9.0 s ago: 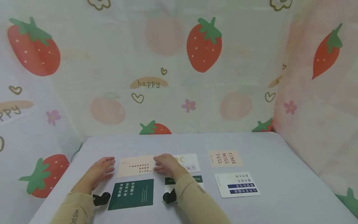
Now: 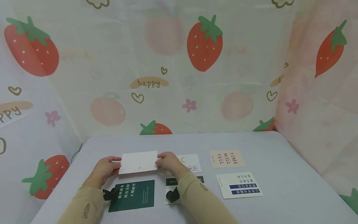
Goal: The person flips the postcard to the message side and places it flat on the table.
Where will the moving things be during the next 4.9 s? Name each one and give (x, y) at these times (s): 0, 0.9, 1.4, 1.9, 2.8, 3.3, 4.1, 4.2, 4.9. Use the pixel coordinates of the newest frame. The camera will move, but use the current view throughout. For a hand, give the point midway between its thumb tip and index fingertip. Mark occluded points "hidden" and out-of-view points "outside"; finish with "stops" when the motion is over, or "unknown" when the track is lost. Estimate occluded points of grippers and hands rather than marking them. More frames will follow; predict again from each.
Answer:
left hand: (124, 158) (124, 161) (124, 161) (122, 161) (131, 153) (138, 151) (152, 152) (153, 152) (159, 155)
right hand: (156, 157) (155, 161) (155, 163) (155, 161) (166, 150) (177, 147) (193, 149) (195, 149) (198, 154)

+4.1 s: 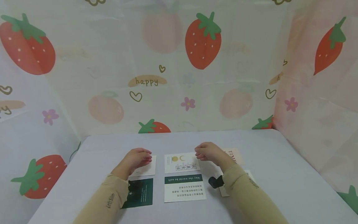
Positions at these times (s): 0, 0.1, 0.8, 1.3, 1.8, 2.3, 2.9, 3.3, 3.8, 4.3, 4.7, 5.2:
left hand: (151, 150) (152, 151) (158, 154) (159, 155) (160, 155) (160, 155) (160, 155) (162, 157) stops
right hand: (192, 147) (193, 148) (197, 153) (197, 152) (196, 152) (195, 153) (193, 157) (194, 158) (194, 157) (194, 156) stops

